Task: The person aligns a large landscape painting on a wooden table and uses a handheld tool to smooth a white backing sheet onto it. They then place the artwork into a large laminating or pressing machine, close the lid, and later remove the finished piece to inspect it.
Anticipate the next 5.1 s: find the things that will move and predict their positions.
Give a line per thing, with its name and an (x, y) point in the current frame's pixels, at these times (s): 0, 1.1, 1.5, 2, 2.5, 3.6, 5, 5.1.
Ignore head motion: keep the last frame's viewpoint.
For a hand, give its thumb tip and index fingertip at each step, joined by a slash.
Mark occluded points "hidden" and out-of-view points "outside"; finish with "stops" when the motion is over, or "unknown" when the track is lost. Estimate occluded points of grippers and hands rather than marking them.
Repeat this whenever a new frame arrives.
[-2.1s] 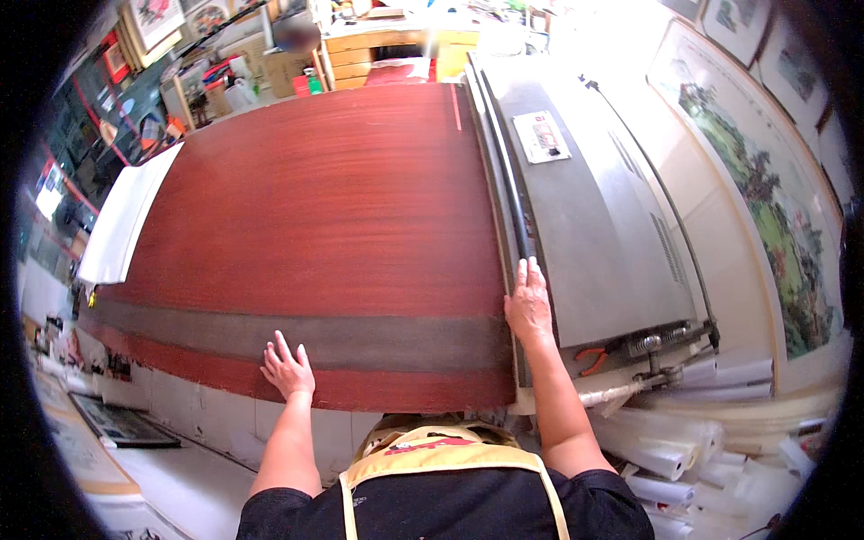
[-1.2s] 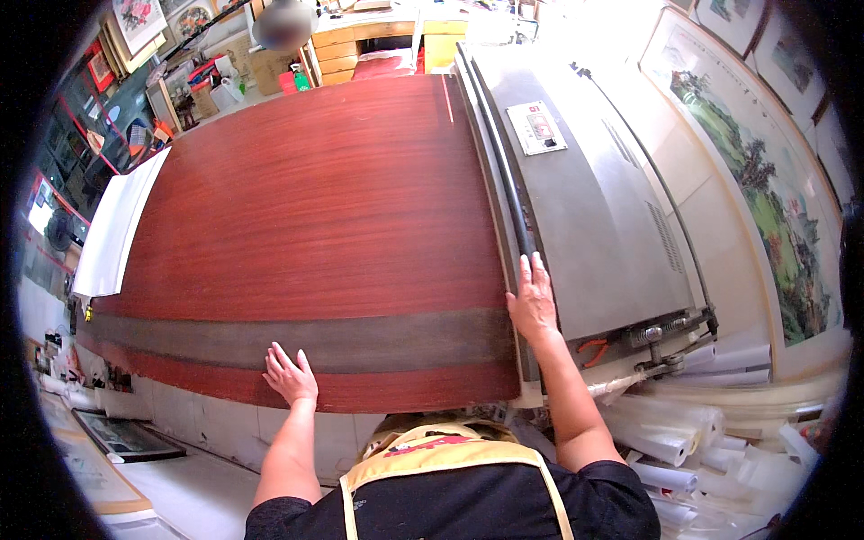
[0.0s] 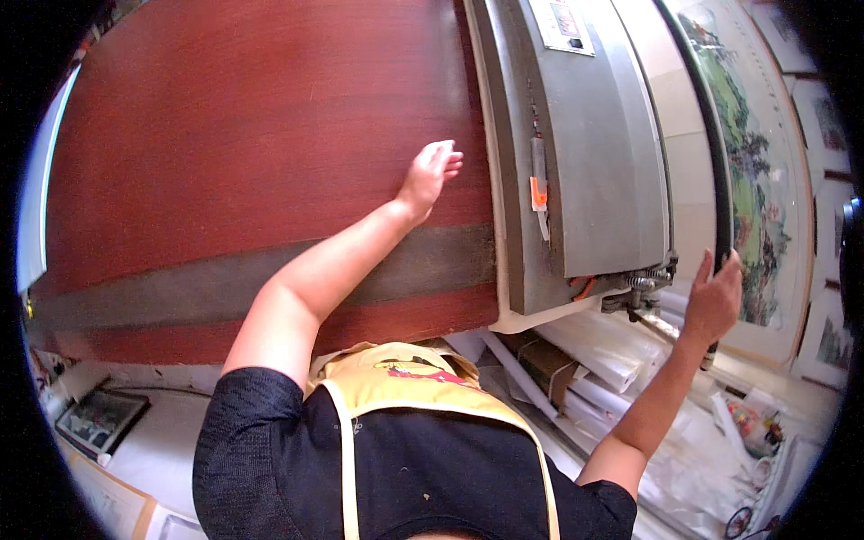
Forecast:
black press lever bar: (710, 115) (721, 107) (724, 109) (706, 112) (525, 101) (680, 136) (703, 130) (697, 129)
large landscape painting with white border: hidden (483, 127) (447, 129) (426, 125) (415, 132) (429, 128) (407, 136) (408, 136)
left hand: (445, 144)/(454, 143) (488, 104)/(483, 110) (412, 126)/(402, 134) (309, 129)/(294, 150) (292, 155)/(298, 173) (308, 106)/(306, 123) (263, 138)/(242, 115) (264, 137)/(240, 115)
right hand: (712, 252)/(734, 253) (741, 251)/(754, 255) (739, 253)/(754, 257) (710, 249)/(729, 231) (506, 251)/(545, 206) (671, 246)/(715, 242) (709, 255)/(721, 242) (701, 257)/(713, 240)

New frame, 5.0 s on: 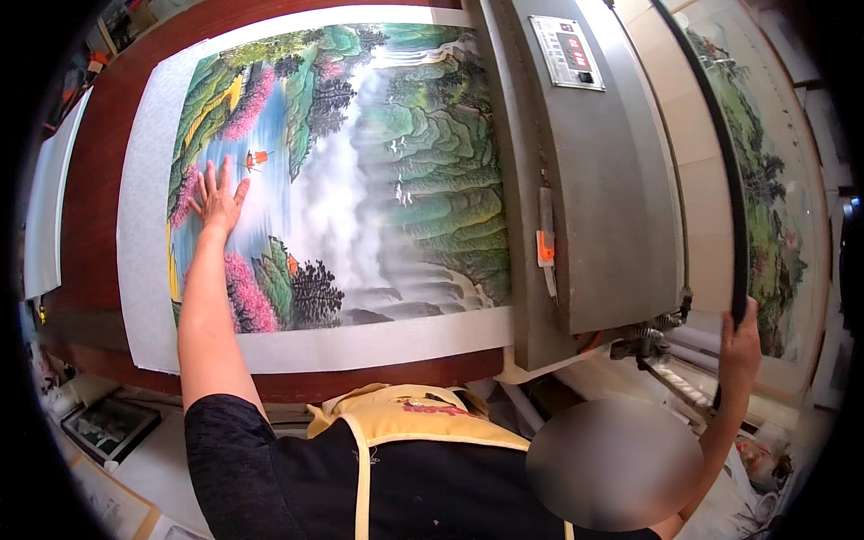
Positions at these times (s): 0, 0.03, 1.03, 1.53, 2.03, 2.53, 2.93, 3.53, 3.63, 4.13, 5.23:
black press lever bar: (729, 155) (722, 156) (534, 194) (718, 232) (762, 166) (697, 192) hidden hidden hidden hidden hidden
grey metal press lid: (597, 162) (597, 163) (587, 199) (609, 204) (608, 165) (606, 118) (611, 118) (786, 143) stops
large landscape painting with white border: (391, 175) (392, 175) (368, 201) (394, 208) (398, 189) (383, 180) (371, 174) (311, 170) (332, 155) (377, 150) (398, 139)
left hand: (246, 182)/(224, 158) (245, 181)/(221, 159) (244, 366)/(268, 365) (263, 358)/(285, 356) (256, 357)/(274, 356) (257, 358)/(266, 350) (170, 358)/(177, 343) (48, 303)/(53, 278) (74, 317)/(74, 298) (120, 321)/(119, 317) (152, 315)/(154, 310)
right hand: (731, 312)/(745, 294) (722, 315)/(737, 293) (522, 330)/(562, 304) (691, 335)/(740, 334) (767, 296)/(780, 294) (699, 278)/(705, 280) (681, 319)/(686, 325) (492, 352)/(454, 357) (513, 339)/(475, 332) (506, 308)/(506, 314) (578, 309)/(574, 317)

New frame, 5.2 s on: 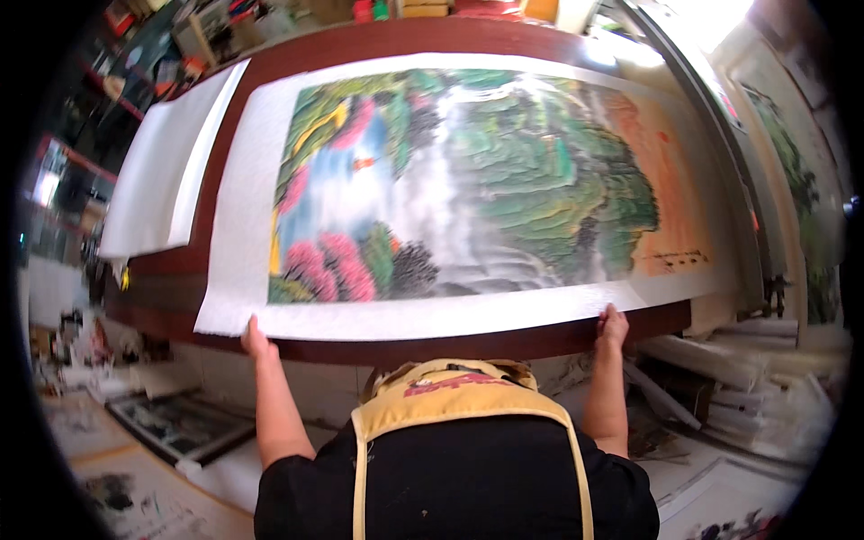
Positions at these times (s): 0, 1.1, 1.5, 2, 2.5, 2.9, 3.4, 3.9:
large landscape painting with white border: (466, 182) (443, 187) (424, 195) (403, 189) (397, 182) (418, 175) (440, 188) (439, 180)
left hand: (251, 315)/(251, 313) (251, 312)/(240, 289) (185, 307)/(189, 298) (200, 300)/(209, 299) (209, 254)/(202, 261) (213, 228)/(212, 237) (288, 241)/(281, 250) (336, 215)/(318, 203)
right hand: (609, 302)/(607, 308) (485, 269)/(489, 255) (417, 303)/(431, 269) (408, 304)/(424, 272) (383, 280)/(405, 248) (371, 289)/(388, 250) (371, 287)/(386, 249) (402, 232)/(412, 206)

